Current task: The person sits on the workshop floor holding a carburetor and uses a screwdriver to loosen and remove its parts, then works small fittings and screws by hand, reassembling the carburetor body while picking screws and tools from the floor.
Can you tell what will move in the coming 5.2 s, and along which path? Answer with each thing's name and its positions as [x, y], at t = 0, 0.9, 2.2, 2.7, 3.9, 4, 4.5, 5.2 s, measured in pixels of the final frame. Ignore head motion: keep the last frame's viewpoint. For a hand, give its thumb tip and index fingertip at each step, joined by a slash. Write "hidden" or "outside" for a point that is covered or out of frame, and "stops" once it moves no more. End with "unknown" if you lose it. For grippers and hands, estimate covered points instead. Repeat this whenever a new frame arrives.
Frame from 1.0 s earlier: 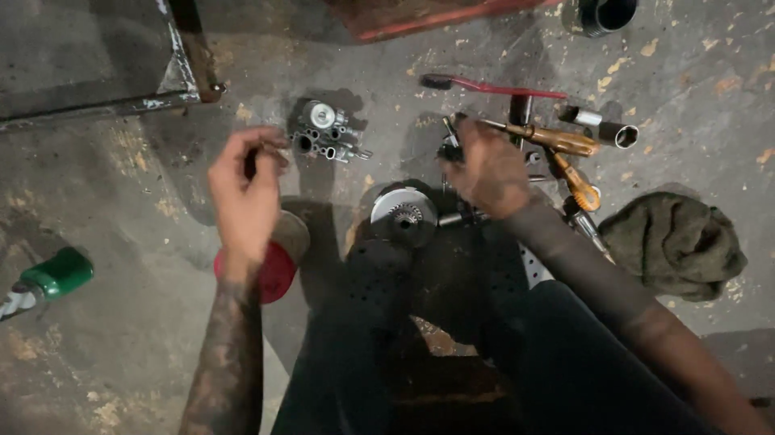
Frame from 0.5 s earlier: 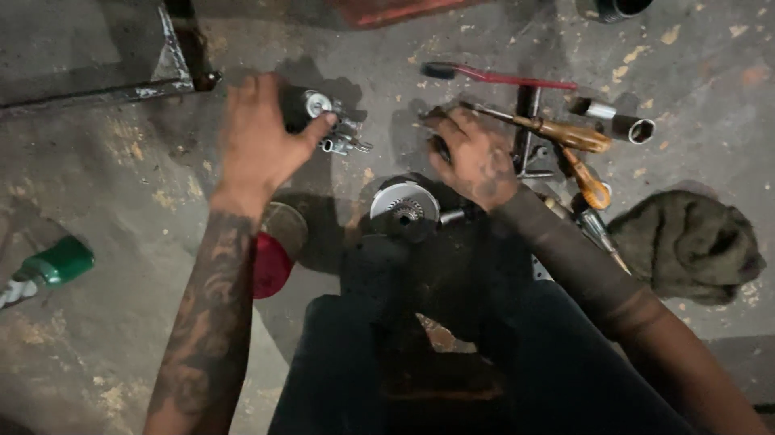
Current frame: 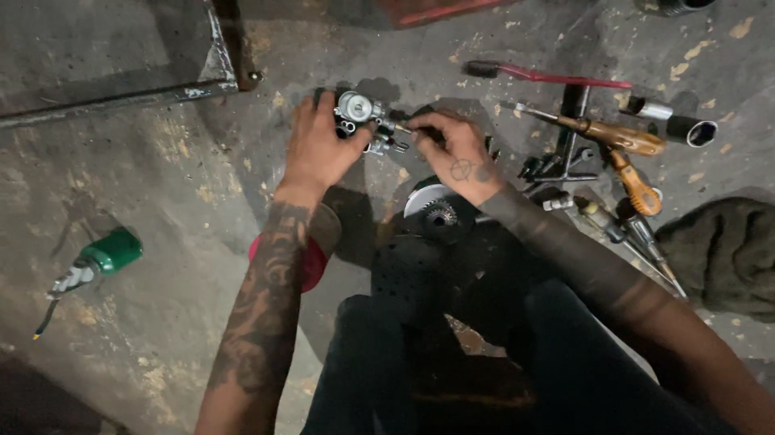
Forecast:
silver carburetor body: [362, 123] [369, 118] [398, 130] [401, 132] [407, 134] [407, 135] [412, 135] [474, 113]
left hand: [375, 132]/[336, 98] [375, 129]/[359, 97] [336, 152]/[346, 119] [370, 149]/[364, 128] [399, 141]/[410, 116] [399, 143]/[410, 120] [402, 154]/[412, 128] [444, 117]/[467, 78]
right hand: [420, 135]/[411, 126] [404, 124]/[412, 106] [411, 146]/[402, 118] [416, 141]/[404, 115] [409, 149]/[413, 134] [409, 149]/[413, 134] [421, 143]/[410, 122] [454, 112]/[450, 92]

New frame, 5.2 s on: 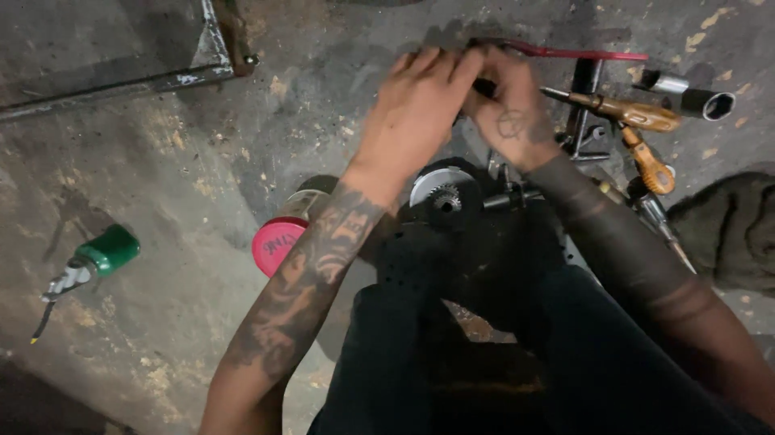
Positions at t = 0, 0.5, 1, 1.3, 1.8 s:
silver carburetor body: [477, 89] hidden hidden hidden [414, 78]
long amber-handled screwdriver: [610, 109] [602, 101] [719, 86] [726, 109] [531, 43]
left hand: [445, 95]/[468, 50] [421, 87]/[444, 47] [417, 90]/[439, 44] [435, 81]/[436, 52] [446, 111]/[448, 73]
right hand: [456, 89]/[451, 67] [558, 110]/[562, 71] [724, 85]/[747, 72] outside [501, 101]/[534, 47]

